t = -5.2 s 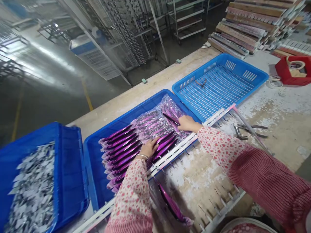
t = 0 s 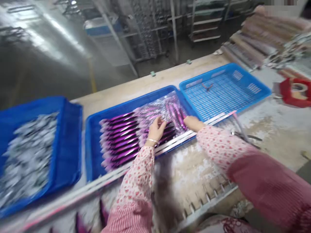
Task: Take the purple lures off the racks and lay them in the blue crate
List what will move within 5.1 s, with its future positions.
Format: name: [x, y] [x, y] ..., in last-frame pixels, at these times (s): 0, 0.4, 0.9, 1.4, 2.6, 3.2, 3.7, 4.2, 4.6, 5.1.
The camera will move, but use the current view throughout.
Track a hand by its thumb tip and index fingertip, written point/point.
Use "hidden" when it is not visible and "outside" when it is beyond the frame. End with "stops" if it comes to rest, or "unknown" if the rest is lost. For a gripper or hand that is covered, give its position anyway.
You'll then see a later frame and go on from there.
purple lure: hidden [129, 218] [128, 212] [129, 212] [133, 211] [133, 210] [139, 208] outside outside outside
left hand: [164, 124]/[161, 119] [135, 212]/[129, 206] [142, 207]/[142, 204] [142, 211]/[142, 208] [145, 209]/[146, 204] [146, 209]/[145, 204] [150, 206]/[148, 197] unknown
right hand: [187, 127]/[186, 124] [147, 160]/[146, 153] [145, 167]/[139, 157] [145, 164]/[139, 158] [124, 185]/[115, 179] [125, 186]/[116, 179] [125, 185]/[116, 179] [126, 184]/[116, 177] [152, 178]/[143, 173] [164, 178]/[158, 175]

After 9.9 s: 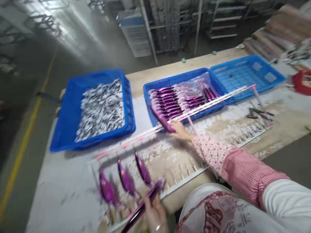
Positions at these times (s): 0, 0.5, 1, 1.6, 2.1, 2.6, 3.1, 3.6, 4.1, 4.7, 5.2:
purple lure: [162, 120] [191, 122] [225, 108] [204, 85] [193, 95] [192, 98] stops
purple lure: [157, 157] [171, 123] [187, 91] [192, 91] [186, 89] [188, 93] [190, 93] stops
purple lure: [143, 170] hidden hidden hidden hidden hidden [136, 161] [143, 165] [132, 186] [125, 169] [133, 129]
purple lure: [126, 179] [126, 179] [126, 179] [126, 179] [126, 179] [126, 179] [126, 179] [126, 179] [126, 179] [126, 181] [131, 171]
right hand: [166, 135]/[168, 132] [193, 138]/[190, 135] [223, 116]/[219, 119] [203, 95]/[202, 97] [195, 98]/[194, 96] [195, 97]/[194, 97] [179, 111]/[177, 111] [153, 134]/[152, 129] [155, 133]/[153, 128] [134, 183]/[140, 178] [140, 141]/[141, 138]

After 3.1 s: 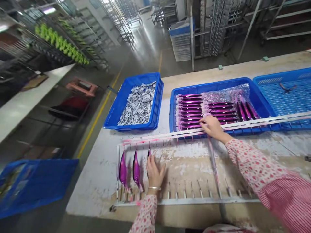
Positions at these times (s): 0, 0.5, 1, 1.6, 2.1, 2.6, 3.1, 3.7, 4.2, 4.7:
purple lure: [150, 159] [151, 165] [137, 180] [130, 167] [150, 129] [152, 127] [129, 166] [145, 125] [145, 130] [146, 129]
purple lure: [136, 170] [136, 170] [136, 170] [136, 173] [144, 164] [131, 174] [114, 189] [161, 120] [159, 126] [159, 124]
purple lure: [123, 170] [123, 170] [123, 170] [123, 170] [123, 170] [123, 170] [123, 170] [128, 167] [137, 164] [96, 208]
left hand: [164, 161]/[155, 154] [161, 167]/[161, 165] [153, 181]/[156, 176] [137, 176]/[136, 165] [149, 169]/[150, 165] unknown
right hand: [201, 124]/[200, 122] [170, 139]/[170, 134] [171, 139]/[172, 132] [140, 181]/[147, 178] [157, 142]/[159, 139] [159, 139]/[161, 136] [133, 187]/[137, 179] [154, 136]/[161, 139] [155, 140]/[162, 139] [156, 139]/[162, 137]

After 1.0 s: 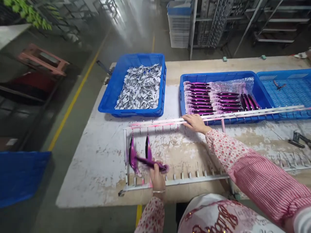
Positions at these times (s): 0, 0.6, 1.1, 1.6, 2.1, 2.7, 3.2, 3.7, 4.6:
purple lure: [152, 164] [154, 146] [165, 113] [167, 111] [151, 147] [162, 108] [158, 114] [159, 113] [213, 115]
purple lure: [148, 150] [149, 158] [150, 150] [140, 159] [126, 173] [172, 104] [167, 111] [168, 110] [221, 116]
purple lure: [133, 155] [133, 155] [133, 155] [133, 155] [133, 155] [134, 154] [144, 150] [104, 195] [182, 123]
left hand: [166, 165]/[165, 161] [154, 159]/[149, 150] [159, 154]/[157, 151] unknown
right hand: [183, 124]/[182, 118] [161, 162]/[163, 160] [168, 127]/[169, 124] [170, 124]/[171, 122] [154, 168]/[153, 162] [167, 121]/[173, 124] [166, 124]/[171, 125] [167, 124]/[171, 123] [219, 134]/[217, 136]

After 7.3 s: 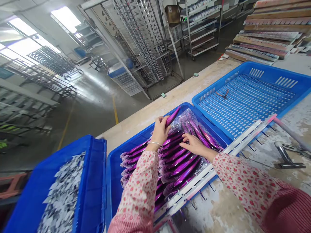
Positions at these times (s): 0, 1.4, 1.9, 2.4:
white metal hook rack: [175, 228] outside outside hidden
right hand: [181, 145]/[181, 137] outside outside unknown

